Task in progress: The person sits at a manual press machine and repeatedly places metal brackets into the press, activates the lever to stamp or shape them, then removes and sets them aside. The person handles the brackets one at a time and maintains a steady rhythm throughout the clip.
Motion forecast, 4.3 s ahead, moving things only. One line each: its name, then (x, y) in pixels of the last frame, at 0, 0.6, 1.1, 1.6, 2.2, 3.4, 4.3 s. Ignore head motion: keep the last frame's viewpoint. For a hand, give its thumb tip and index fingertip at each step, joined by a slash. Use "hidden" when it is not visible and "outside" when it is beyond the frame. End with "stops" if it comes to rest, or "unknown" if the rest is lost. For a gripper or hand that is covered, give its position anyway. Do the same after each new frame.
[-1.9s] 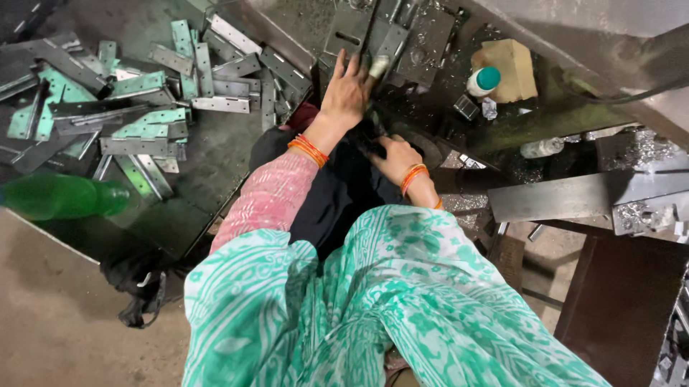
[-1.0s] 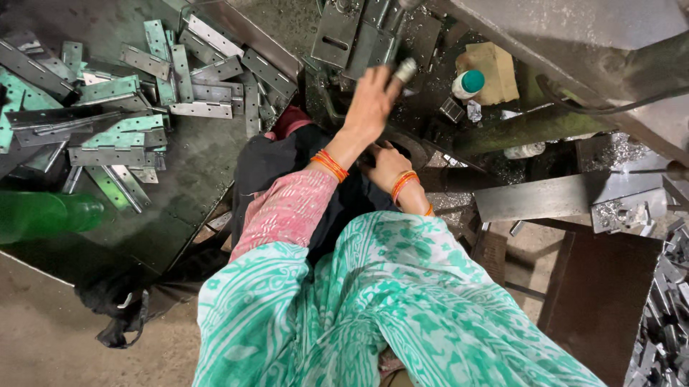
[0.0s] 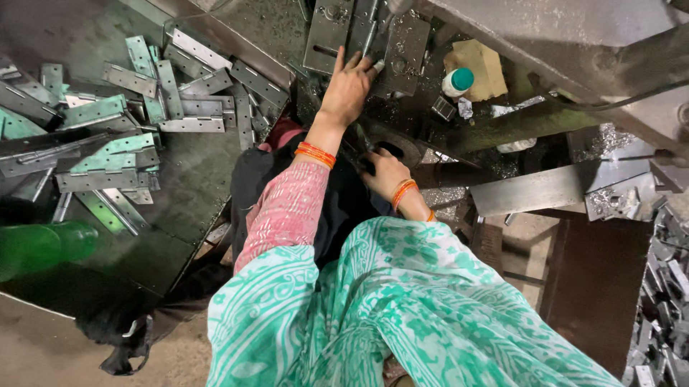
bent metal lever with black grip: (364, 140) (362, 147) (359, 158) (356, 134) (360, 155) (355, 138) (359, 140)
steel hinge bracket: (369, 39) (364, 42) (365, 30) (368, 16) (369, 21) (360, 43) (375, 86)
left hand: (357, 88)/(378, 63) (360, 80)/(352, 60) (356, 71)/(350, 59) (358, 59)/(357, 42) (357, 66)/(355, 43) (355, 90)/(353, 65) (349, 84)/(344, 73)
right hand: (362, 175)/(364, 159) (357, 176)/(358, 161) (351, 184)/(351, 173) (358, 163)/(362, 147) (352, 181)/(352, 169) (353, 169)/(355, 155) (390, 110)/(402, 89)

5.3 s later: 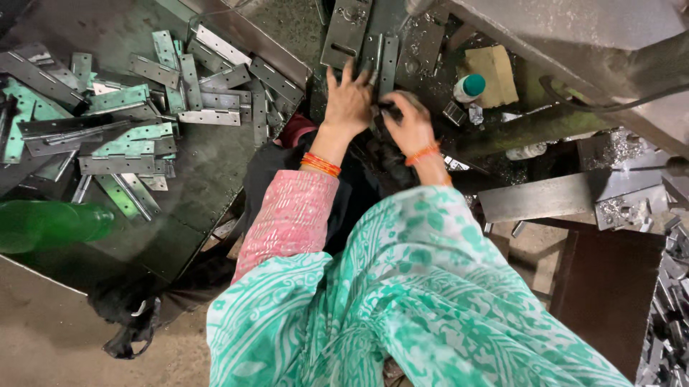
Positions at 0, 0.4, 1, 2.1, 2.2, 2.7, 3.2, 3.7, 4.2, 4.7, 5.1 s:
bent metal lever with black grip: (377, 131) (374, 128) (374, 153) (377, 140) (373, 132) (374, 155) (377, 154) (379, 148) (373, 122) stops
steel hinge bracket: (379, 65) (381, 52) (382, 47) (384, 41) (387, 34) (388, 28) (387, 16) (388, 10) stops
steel hinge bracket: (191, 82) (191, 82) (191, 82) (191, 82) (191, 82) (191, 82) (191, 82) (190, 76) (189, 71) (188, 65) (199, 59)
left hand: (373, 108)/(374, 72) (368, 95)/(374, 61) (369, 84)/(372, 58) (379, 83)/(374, 60) (382, 77)/(376, 52) (380, 72)/(379, 45) (386, 53)/(384, 26) (353, 69)/(349, 44) (222, 103)/(216, 93) (205, 86)/(198, 82) (224, 77)/(221, 75)
right hand: (384, 113)/(387, 98) (373, 164)/(376, 143) (366, 181)/(365, 167) (372, 168)/(374, 153) (375, 162)/(378, 146) (365, 179)/(367, 169) (369, 178)/(371, 160) (371, 173)/(375, 157) (380, 148)/(382, 134) (380, 151)/(383, 138) (371, 151)/(375, 138)

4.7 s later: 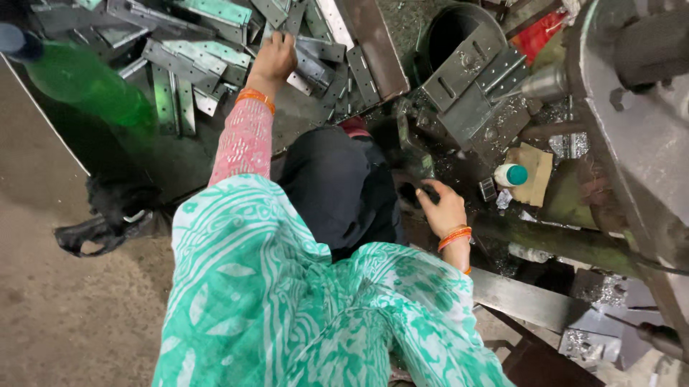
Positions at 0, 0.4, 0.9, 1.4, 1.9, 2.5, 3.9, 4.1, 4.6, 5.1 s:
bent metal lever with black grip: (424, 161) (423, 162) (423, 173) (418, 172) (420, 171) (416, 179) (407, 191) (408, 187) (403, 188) (411, 171)
steel hinge bracket: (293, 22) (312, 24) (468, 128) (461, 111) (468, 105) (472, 101) (479, 93) (479, 94) (480, 90) (473, 98)
left hand: (294, 47)/(289, 40) (320, 51)/(319, 48) (435, 146)/(452, 131) (430, 141)/(438, 121) (437, 135)/(440, 118) (444, 137)/(457, 117) (446, 118)/(454, 99) (444, 127)/(454, 102) (444, 117)/(457, 99) (450, 113)/(464, 90)
right hand: (418, 192)/(425, 182) (410, 188)/(418, 177) (405, 191)/(411, 181) (401, 194)/(411, 184) (404, 198)/(411, 189) (398, 206)/(404, 193) (384, 208)/(390, 195) (385, 207)/(396, 194) (382, 206)/(387, 195) (386, 196)/(394, 185)

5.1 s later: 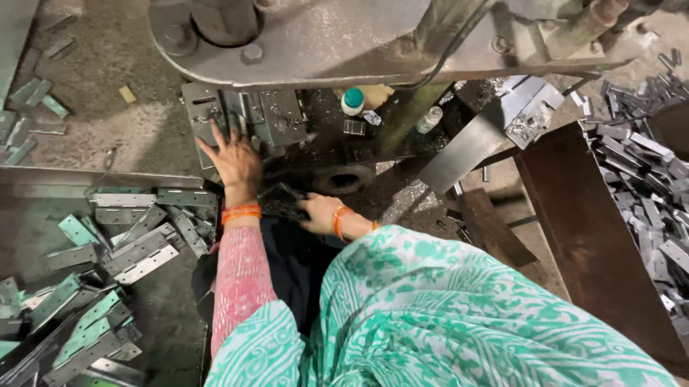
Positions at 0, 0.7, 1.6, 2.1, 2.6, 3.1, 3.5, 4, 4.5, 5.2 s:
bent metal lever with black grip: (291, 192) (303, 198) (287, 186) (289, 187) (288, 188) (286, 188) (292, 190) (301, 205) (297, 198) (298, 199)
steel hinge bracket: (245, 116) (246, 96) (252, 133) (272, 153) (254, 135) (256, 134) (253, 126) (248, 125) (244, 118) (244, 117)
left hand: (255, 136)/(242, 114) (254, 117)/(241, 99) (261, 163)/(255, 148) (252, 150)/(245, 146) (252, 156)/(241, 137) (274, 171)/(259, 153) (265, 163)/(254, 150) (257, 159)/(249, 138) (256, 145)/(247, 127) (252, 145)/(248, 133)
right hand: (303, 224)/(299, 210) (314, 228)/(307, 215) (297, 213)/(296, 200) (288, 154)/(291, 130) (275, 170)/(256, 152) (299, 213)/(292, 189) (304, 219)/(300, 203) (312, 240)/(302, 223) (305, 230)/(301, 213) (306, 231)/(304, 215)

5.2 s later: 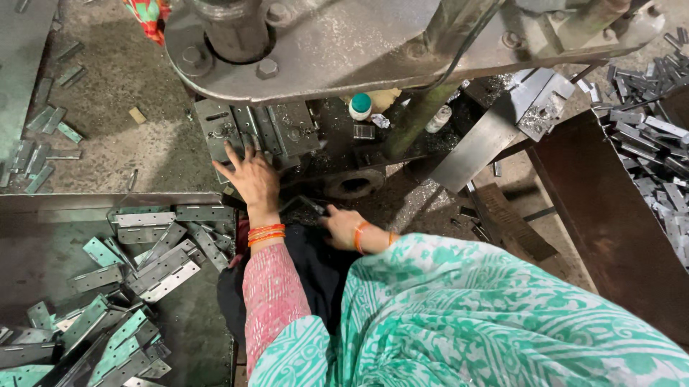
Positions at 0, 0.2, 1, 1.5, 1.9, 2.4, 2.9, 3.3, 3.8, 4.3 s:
left hand: (265, 155)/(259, 145) (267, 152)/(258, 140) (275, 165)/(267, 154) (270, 165)/(257, 146) (273, 162)/(258, 147) (277, 164)/(261, 149) (273, 167)/(261, 152) (279, 156)/(261, 146) (280, 164)/(265, 147) (277, 151)/(265, 138)

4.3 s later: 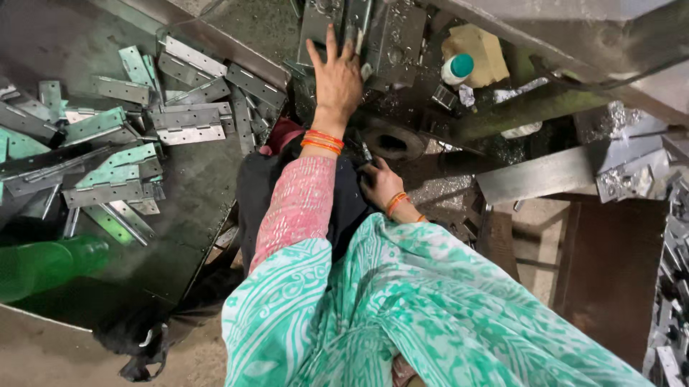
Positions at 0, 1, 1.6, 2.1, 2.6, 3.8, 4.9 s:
bent metal lever with black grip: (365, 152) (371, 143) (373, 128) (370, 126) (371, 146) (360, 111) (354, 111)
steel hinge bracket: (364, 22) (367, 2) (371, 2) (370, 5) outside outside outside
shiny steel hinge bracket: (191, 130) (191, 130) (191, 130) (191, 130) (191, 130) (194, 110) (206, 142)
left hand: (359, 66)/(353, 45) (369, 52)/(358, 30) (377, 50)/(364, 16) (370, 45)/(357, 46) (380, 40)/(358, 23) (204, 104)/(201, 87) (205, 143)/(191, 120)
right hand: (360, 182)/(357, 168) (368, 174)/(368, 161) (374, 162)/(375, 143) (374, 159)/(375, 142) (365, 172)/(367, 158) (375, 136)/(376, 121) (360, 143)/(362, 128)

